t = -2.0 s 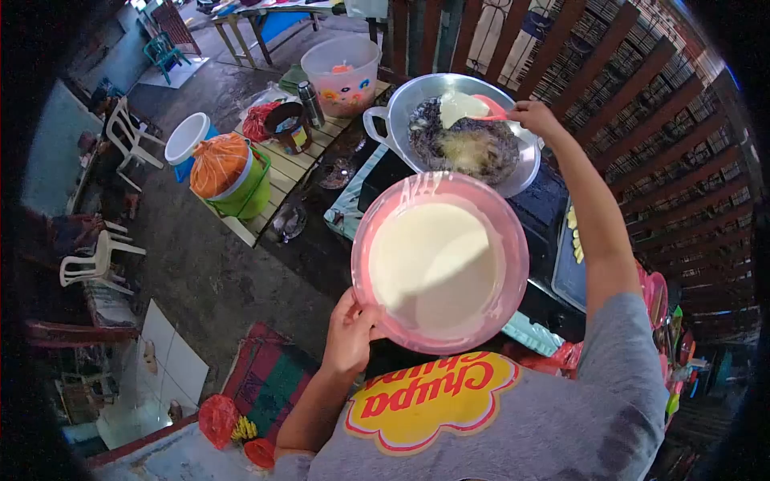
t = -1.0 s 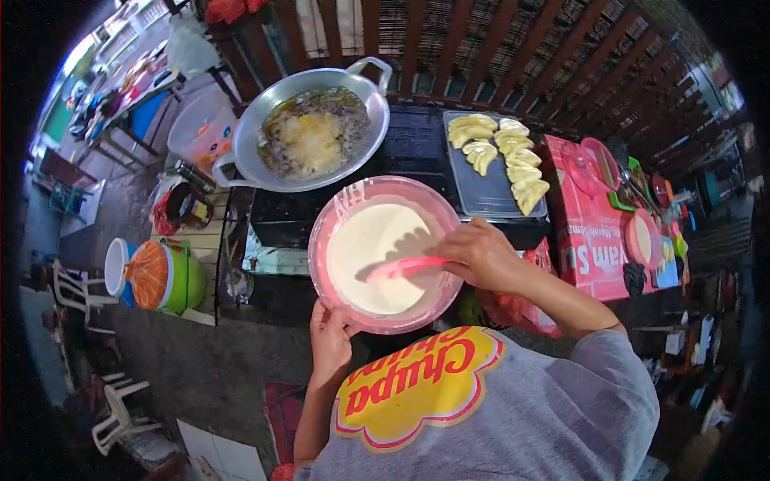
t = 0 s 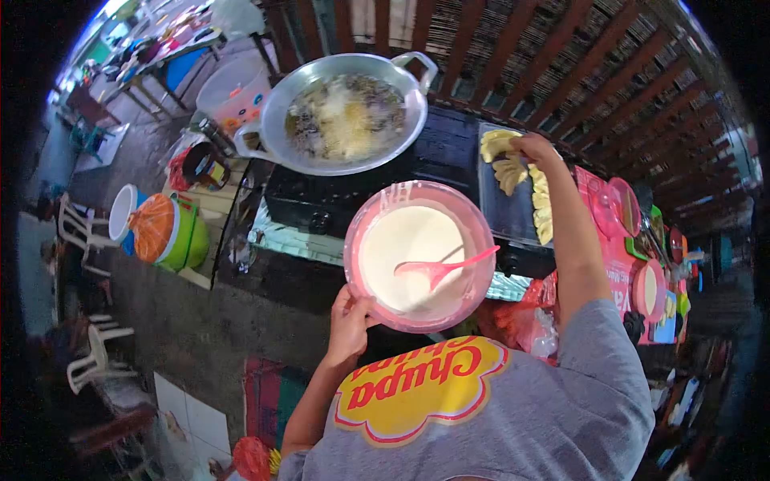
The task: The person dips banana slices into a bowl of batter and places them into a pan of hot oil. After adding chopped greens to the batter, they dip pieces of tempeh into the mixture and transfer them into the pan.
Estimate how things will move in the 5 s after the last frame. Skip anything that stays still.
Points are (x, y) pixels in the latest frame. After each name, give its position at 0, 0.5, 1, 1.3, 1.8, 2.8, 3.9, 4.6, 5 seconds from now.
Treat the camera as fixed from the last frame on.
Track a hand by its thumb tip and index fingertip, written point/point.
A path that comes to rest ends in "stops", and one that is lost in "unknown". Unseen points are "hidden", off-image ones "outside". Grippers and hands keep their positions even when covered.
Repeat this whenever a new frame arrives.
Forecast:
pink batter bowl: (419, 256) (417, 256) (410, 254) (409, 255) (409, 255) (407, 255) (409, 256) (389, 250) (379, 244)
pink plastic spoon: (440, 268) (440, 268) (439, 265) (438, 238) (433, 259) (418, 234) (422, 249) (430, 206) (381, 70)
fan-cut banana piece: (497, 143) (444, 183) (366, 260) (366, 260) (366, 260) (373, 252) (384, 266) (374, 229) (335, 80)
left hand: (370, 297)/(369, 285) (375, 295)/(373, 280) (372, 291)/(371, 279) (372, 291)/(370, 278) (371, 290)/(370, 278) (368, 289)/(366, 275) (367, 289)/(365, 275) (343, 295)/(341, 281) (337, 293)/(335, 280)
right hand: (507, 141)/(511, 146) (476, 164)/(479, 155) (467, 261)/(467, 255) (464, 240)/(470, 236) (454, 256)/(460, 250) (437, 234)/(440, 222) (436, 249)/(436, 240) (456, 202)/(462, 206) (409, 68)/(412, 74)

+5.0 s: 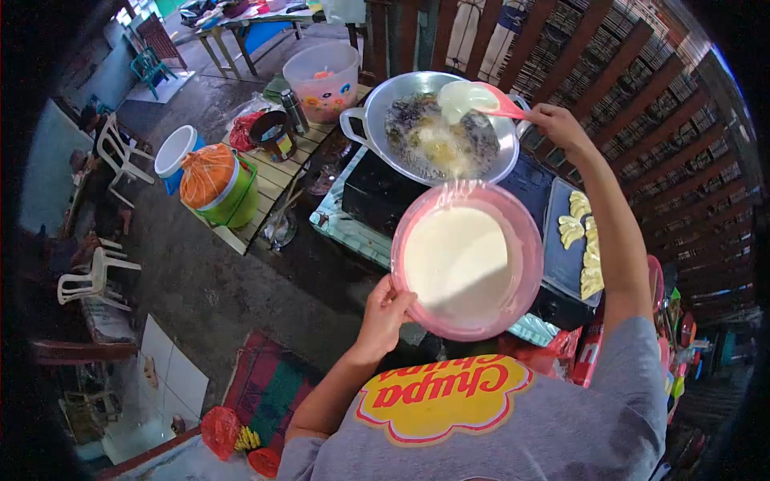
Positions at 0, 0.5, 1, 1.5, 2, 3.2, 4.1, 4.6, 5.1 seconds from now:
pink batter bowl: (466, 260) (464, 270) (475, 268) (489, 281) (493, 282) (480, 280) (475, 285) stops
pink plastic spoon: (503, 106) (446, 92) (523, 182) (518, 306) (518, 306) (512, 292) (492, 272) (478, 283) (476, 287)
fan-cut banana piece: (463, 100) (425, 103) hidden hidden hidden hidden hidden hidden hidden
fan-cut banana piece: (592, 267) (592, 274) (593, 280) (593, 284) (593, 270) (444, 283) (444, 283) (446, 289) (446, 291)
left hand: (413, 295)/(413, 282) (411, 302)/(410, 294) (419, 300)/(422, 288) (434, 302)/(436, 288) (440, 304)/(442, 290) (438, 304)/(437, 293) (431, 307)/(432, 297) stops
right hand: (527, 113)/(525, 119) (461, 99)/(468, 99) (557, 202)/(555, 201) (606, 275)/(613, 266) (602, 261)/(605, 258) (531, 290)/(535, 287) (516, 277)/(520, 269) (494, 294)/(500, 286) (491, 295)/(497, 288)

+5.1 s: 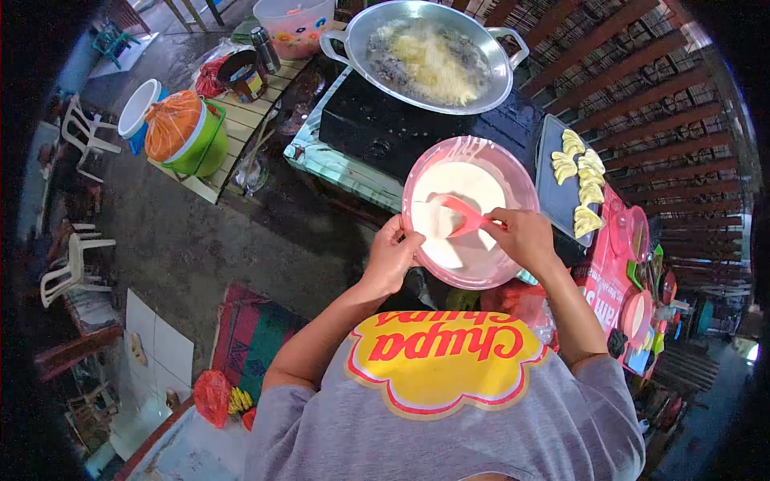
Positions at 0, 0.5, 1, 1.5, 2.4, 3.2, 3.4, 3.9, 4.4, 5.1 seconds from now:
pink batter bowl: (470, 212) (468, 205) (463, 176) (466, 185) (484, 214) (476, 211) stops
pink plastic spoon: (469, 218) (486, 209) (511, 51) (474, 22) (487, 239) (487, 239) (484, 235) (500, 196) (477, 229) (492, 206)
fan-cut banana piece: (440, 220) (449, 205) (479, 37) (457, 35) hidden hidden hidden hidden hidden hidden
fan-cut banana piece: (587, 220) (587, 220) (587, 220) (586, 221) (585, 222) (473, 199) (446, 209) (446, 209) (446, 209) (453, 210)
left hand: (422, 236)/(422, 222) (416, 231)/(417, 219) (401, 212)/(400, 197) (401, 223)/(402, 205) (424, 232)/(426, 218) stops
right hand: (489, 226)/(495, 219) (511, 220)/(513, 217) (535, 59)/(536, 65) (496, 24)/(497, 26) (593, 217)/(603, 216) (506, 193)/(504, 183) (513, 249)/(510, 230) (534, 206)/(538, 207) (512, 234)/(516, 230) (519, 210)/(523, 205)

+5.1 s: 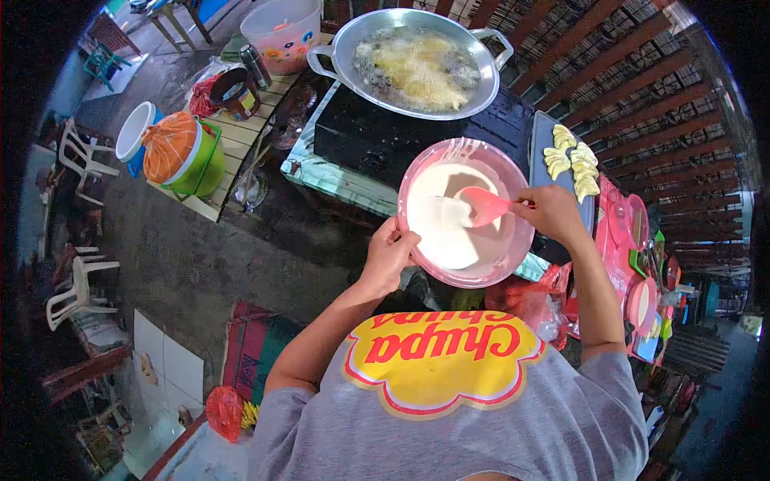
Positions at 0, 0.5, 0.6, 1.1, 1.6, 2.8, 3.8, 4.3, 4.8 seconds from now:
pink batter bowl: (466, 213) (465, 211) (464, 210) (464, 207) (470, 181) (455, 191) (480, 217) (478, 210) (472, 207)
pink plastic spoon: (487, 206) (470, 213) (475, 216) (473, 218) (508, 175) (471, 30) (482, 226) stops
fan-cut banana piece: (448, 213) (437, 217) (440, 220) (438, 217) (462, 162) (454, 50) hidden hidden hidden
fan-cut banana piece: (586, 186) (586, 186) (586, 186) (586, 186) (586, 186) hidden (583, 182) (588, 159) (436, 207)
left hand: (418, 235)/(419, 223) (418, 231)/(418, 219) (416, 232)/(417, 220) (418, 229)/(418, 217) (412, 211)/(411, 197) (395, 229)/(395, 212) (426, 242)/(426, 227) (426, 239)/(425, 226) (423, 235)/(422, 225)
right hand: (514, 208)/(517, 203) (493, 215)/(497, 209) (496, 221)/(501, 215) (494, 219)/(499, 216) (535, 179)/(535, 187) (489, 30)/(493, 29) (586, 166)/(593, 169) (591, 152)/(595, 150) (489, 186)/(488, 175)

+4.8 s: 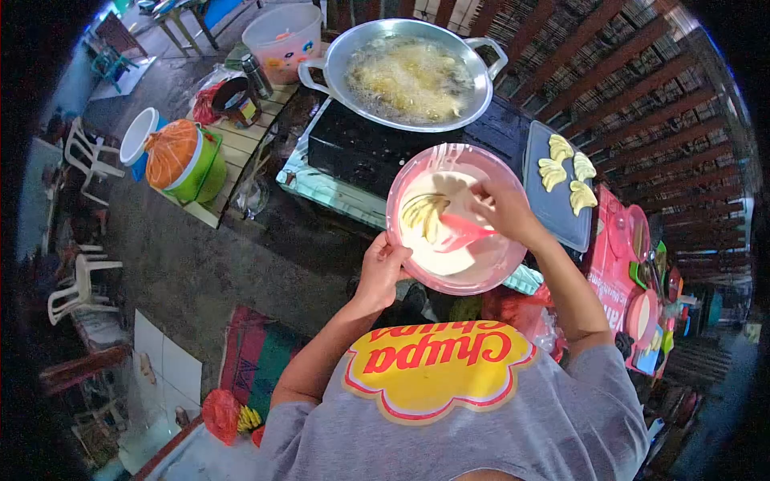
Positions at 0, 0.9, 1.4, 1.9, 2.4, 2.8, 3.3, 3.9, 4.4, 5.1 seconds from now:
pink batter bowl: (457, 219) (454, 220) (456, 226) (452, 229) (454, 229) (456, 227) (451, 218) (449, 207) (453, 211) (474, 220)
pink plastic spoon: (466, 230) (465, 224) (478, 185) (474, 214) (464, 230) (462, 237) (475, 219) (491, 80) (481, 63) (497, 237)
fan-cut banana piece: (423, 213) (423, 213) (423, 213) (429, 225) (424, 234) (424, 239) (435, 218) (463, 76) (453, 81) hidden
left hand: (407, 247)/(407, 237) (406, 247)/(406, 236) (404, 249)/(405, 235) (401, 249)/(402, 234) (404, 247)/(406, 235) (407, 245)/(409, 230) (397, 242)/(400, 229) (394, 236)/(394, 221) (395, 241)/(398, 226) (415, 242)/(417, 229)
right hand: (475, 198)/(475, 186) (506, 228)/(505, 228) (502, 188)/(509, 183) (498, 216)/(502, 209) (483, 233)/(490, 225) (478, 242)/(485, 234) (496, 225)/(499, 223) (509, 84)/(519, 89) (504, 64)/(507, 64) (591, 200)/(589, 189)

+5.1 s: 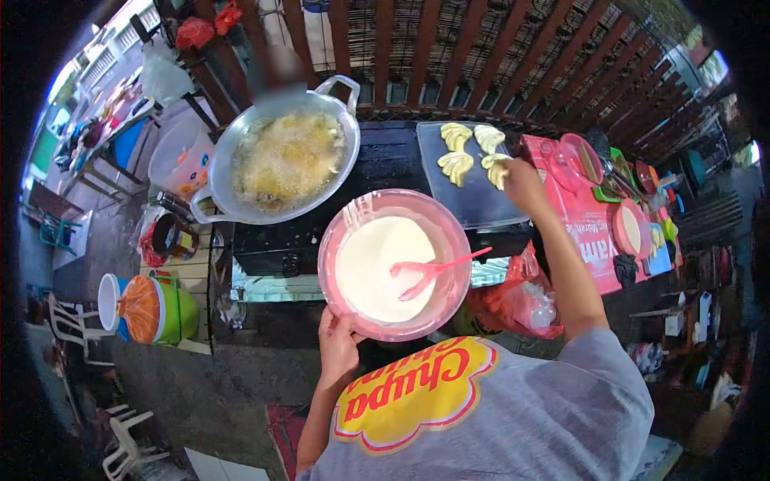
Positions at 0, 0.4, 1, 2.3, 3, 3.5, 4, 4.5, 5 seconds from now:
pink batter bowl: (395, 265) (394, 265) (382, 266) (368, 268) (368, 273) (364, 271) (364, 270) (346, 288) (314, 303)
pink plastic spoon: (426, 273) (426, 273) (426, 273) (406, 282) (396, 234) (380, 253) (368, 268) (356, 282) (337, 286)
fan-cut banana piece: (497, 171) (498, 167) (432, 184) (337, 291) (337, 291) (333, 277) (331, 286) (316, 303) (297, 307)
left hand: (351, 313)/(348, 300) (357, 317)/(353, 304) (352, 315)/(347, 303) (343, 314)/(338, 302) (342, 318)/(337, 304) (339, 317)/(334, 304) (340, 315)/(336, 304) (326, 330)/(323, 320) (289, 346)/(286, 332)
right hand: (505, 173)/(498, 163) (508, 168)/(505, 155) (454, 170)/(450, 156) (423, 267)/(425, 259) (420, 226)/(418, 220) (401, 262)/(396, 249) (388, 278)/(382, 265) (371, 290)/(368, 276) (354, 296)/(351, 282)

